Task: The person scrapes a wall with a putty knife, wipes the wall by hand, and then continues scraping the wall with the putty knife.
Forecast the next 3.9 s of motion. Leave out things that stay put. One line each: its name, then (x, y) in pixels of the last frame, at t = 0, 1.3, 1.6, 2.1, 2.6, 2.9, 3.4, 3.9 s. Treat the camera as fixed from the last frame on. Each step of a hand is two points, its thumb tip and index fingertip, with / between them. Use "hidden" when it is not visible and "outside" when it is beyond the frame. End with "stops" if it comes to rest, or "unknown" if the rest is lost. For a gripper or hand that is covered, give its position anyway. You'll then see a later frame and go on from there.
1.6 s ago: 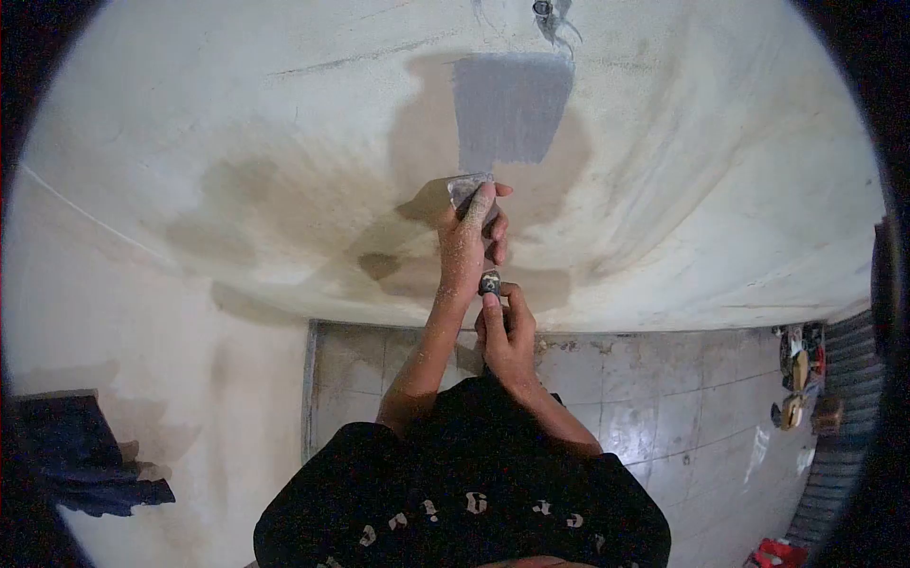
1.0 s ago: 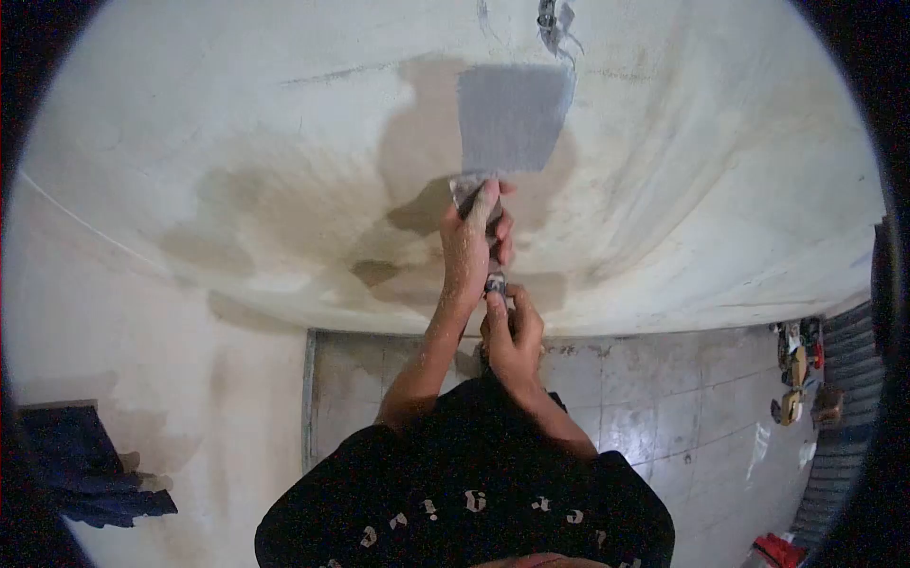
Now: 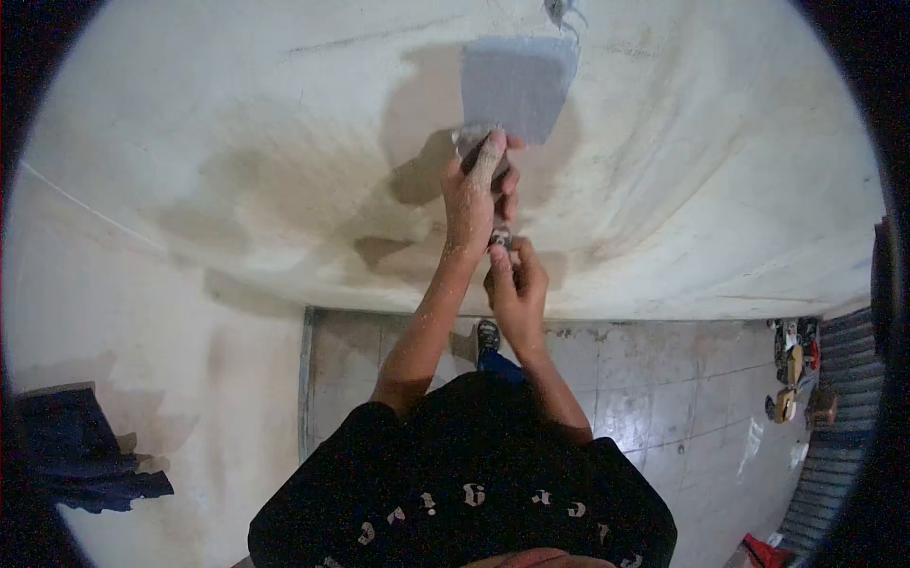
metal putty knife with black handle: (496, 213) (498, 236) (498, 234) (499, 231) (504, 238) (505, 234) (505, 235) (503, 243)
left hand: (498, 135)/(516, 153) (500, 166)/(513, 184) (497, 165)/(511, 181) (498, 159)/(513, 177) (505, 170)/(518, 187) (507, 168)/(518, 186) (504, 168)/(517, 186) (503, 177)/(517, 195)
right hand: (493, 250)/(492, 253) (496, 271)/(496, 275) (496, 272)/(496, 274) (498, 274)/(497, 279) (504, 274)/(503, 277) (505, 275)/(503, 278) (504, 272)/(502, 278) (501, 279)/(499, 283)

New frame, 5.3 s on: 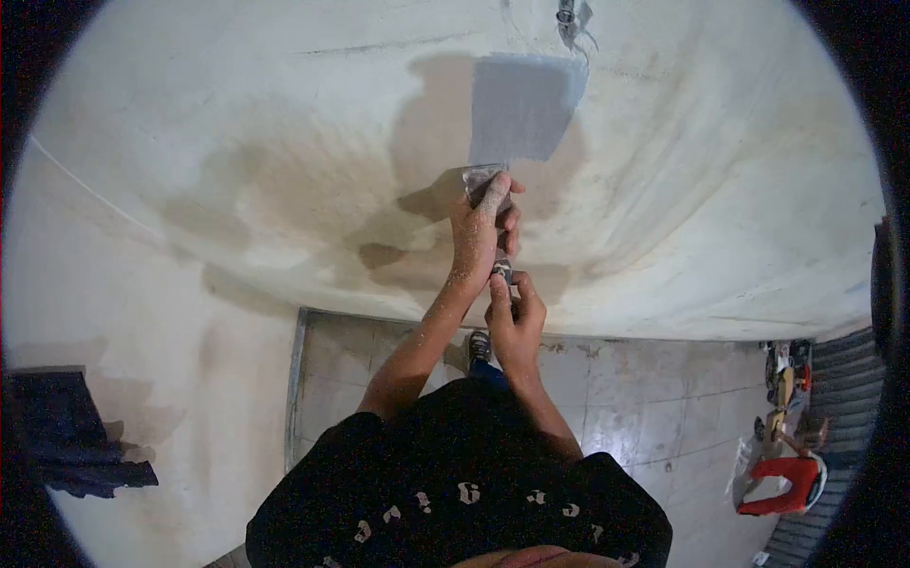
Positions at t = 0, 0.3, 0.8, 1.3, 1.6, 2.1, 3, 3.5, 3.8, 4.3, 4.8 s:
metal putty knife with black handle: (499, 244) (500, 241) (493, 243) (500, 241) (504, 237) (501, 250) (503, 243) (519, 257) (504, 246) (503, 260) (501, 253)
left hand: (507, 174)/(516, 193) (506, 171)/(517, 190) (501, 171)/(512, 191) (508, 172)/(518, 192) (510, 169)/(520, 188) (510, 179)/(520, 198) (511, 173)/(522, 196) (479, 195)/(500, 205) (502, 179)/(525, 198) (506, 187)/(519, 218) (508, 178)/(515, 215)
right hand: (495, 276)/(496, 284) (496, 273)/(495, 280) (489, 274)/(489, 280) (496, 273)/(494, 278) (500, 271)/(501, 275) (498, 280)/(497, 287) (497, 276)/(498, 279) (532, 294)/(513, 288) (514, 281)/(502, 285) (512, 293)/(498, 297) (508, 291)/(494, 294)

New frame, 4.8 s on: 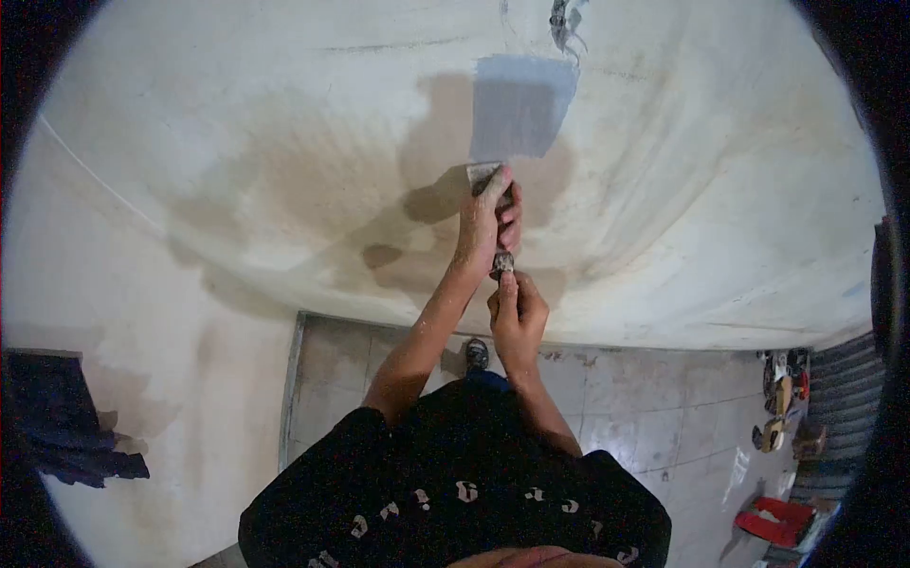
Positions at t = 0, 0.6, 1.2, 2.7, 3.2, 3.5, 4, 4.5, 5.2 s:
metal putty knife with black handle: (499, 240) (502, 238) (504, 247) (506, 238) (505, 247) (513, 215) (509, 244) (508, 250) (508, 237)
left hand: (506, 169)/(512, 204) (508, 172)/(513, 207) (510, 173)/(515, 208) (511, 171)/(516, 204) (515, 179)/(517, 212) (522, 138)/(526, 174) (520, 169)/(520, 205) (518, 180)/(520, 214) (522, 159)/(522, 197)
right hand: (505, 276)/(492, 281) (507, 275)/(498, 286) (512, 277)/(499, 282) (511, 280)/(503, 288) (510, 283)/(500, 287) (518, 254)/(508, 257) (512, 276)/(502, 281) (515, 285)/(504, 289) (515, 270)/(505, 275)

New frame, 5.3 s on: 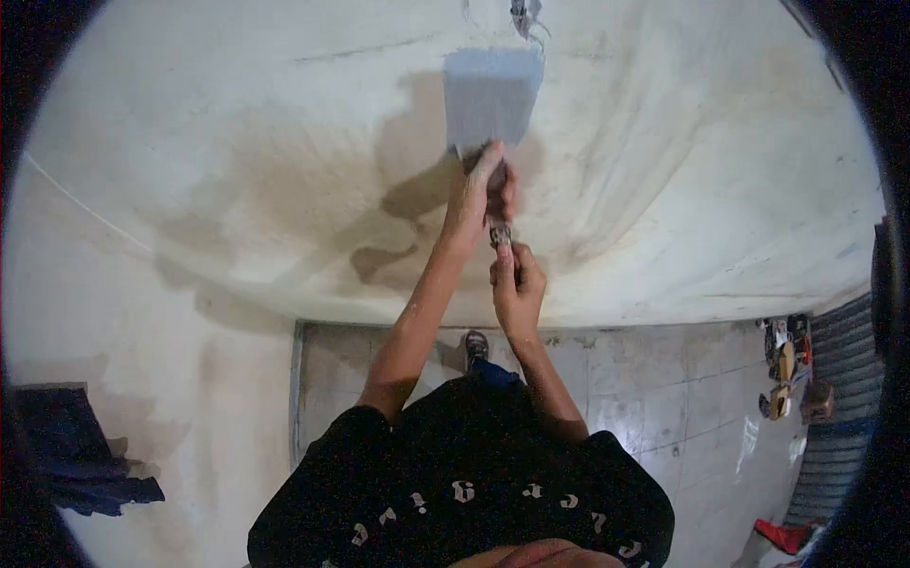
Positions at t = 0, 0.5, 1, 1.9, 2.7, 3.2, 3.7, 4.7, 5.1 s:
metal putty knife with black handle: (496, 216) (529, 339) (538, 380) hidden (524, 349) (494, 311) (511, 279) (530, 280) (531, 271)
left hand: (499, 155)/(506, 185) (379, 424)/(387, 430) (415, 433)/(410, 435) (437, 489)/(428, 489) (431, 394)/(447, 398) (475, 272)/(491, 265) (446, 237)/(486, 232) (532, 206)/(546, 227) (556, 204)/(555, 229)
right hand: (504, 254)/(497, 259) (562, 467)/(567, 471) (535, 399)/(537, 402) (551, 530)/(557, 529) (529, 369)/(531, 365) (501, 340)/(506, 320) (533, 313)/(537, 308) (535, 314)/(542, 279) (528, 304)/(539, 277)

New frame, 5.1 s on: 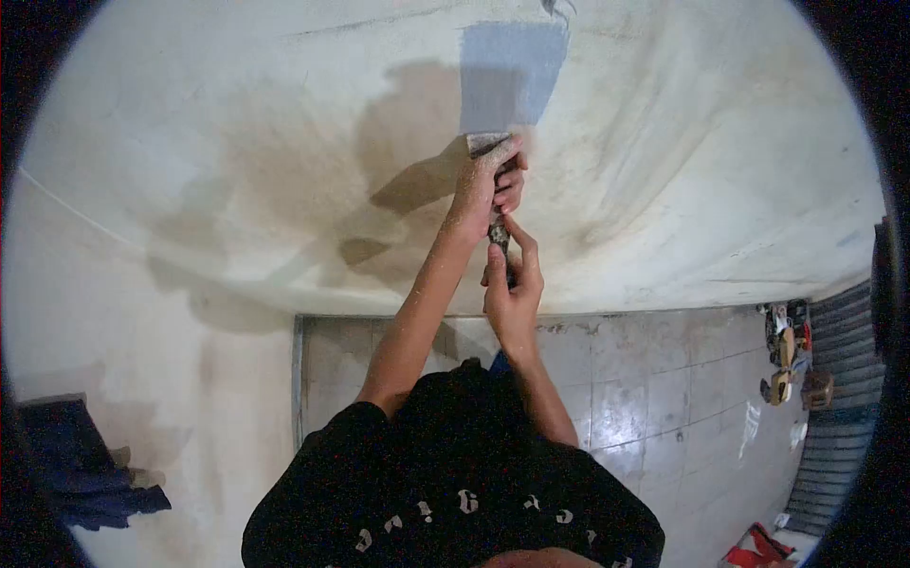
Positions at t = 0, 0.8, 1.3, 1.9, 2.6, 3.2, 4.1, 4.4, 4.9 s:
metal putty knife with black handle: (496, 212) (498, 216) (501, 215) (501, 222) (496, 239) hidden (540, 381) (572, 443) hidden
left hand: (519, 137)/(521, 166) (522, 143)/(514, 174) (517, 143)/(512, 174) (515, 151)/(511, 181) (506, 182)/(508, 206) (356, 443)/(359, 436) (400, 443)/(395, 444) (433, 462)/(425, 460) (479, 461)/(479, 465)
right hand: (495, 248)/(507, 220) (493, 254)/(505, 231) (500, 251)/(509, 231) (501, 256)/(511, 235) (495, 275)/(510, 244) (542, 452)/(546, 454) (535, 390)/(534, 393) (564, 452)/(564, 455) (572, 490)/(574, 495)

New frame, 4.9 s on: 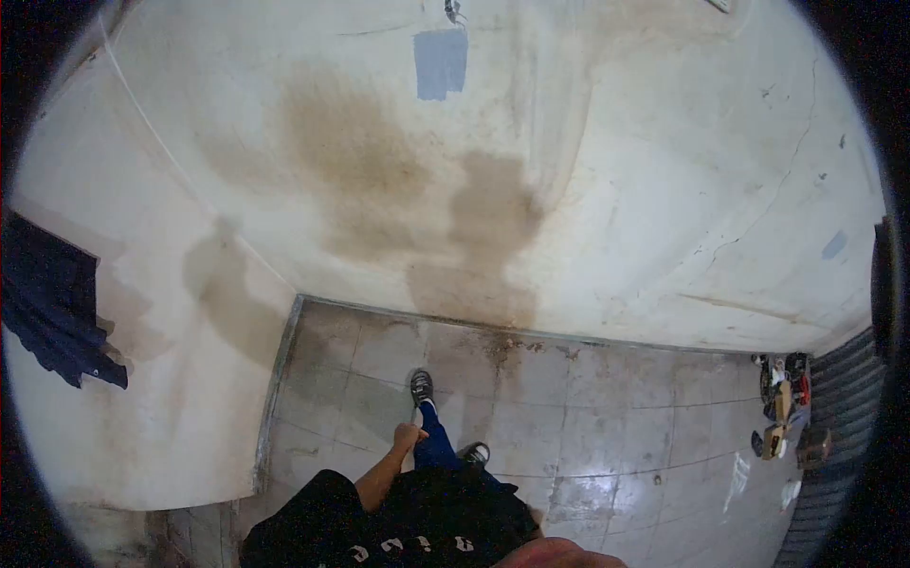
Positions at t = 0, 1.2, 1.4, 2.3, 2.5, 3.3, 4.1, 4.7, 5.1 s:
metal putty knife with black handle: hidden (435, 101) (434, 94) (423, 92) (424, 94) (440, 85) (454, 81) (445, 83) (446, 81)
left hand: (424, 428)/(424, 434) (443, 107)/(461, 87) (438, 95)/(445, 84) (425, 92)/(423, 81) (424, 94)/(422, 84) (433, 92)/(438, 80) (442, 86)/(448, 74) stops
right hand: (521, 491)/(524, 498) (429, 116)/(440, 106) (429, 108)/(440, 98) (423, 107)/(435, 94) (422, 109)/(432, 98) (432, 99)/(443, 90) (437, 106)/(462, 91) (421, 110)/(451, 80) (430, 100)/(448, 79)

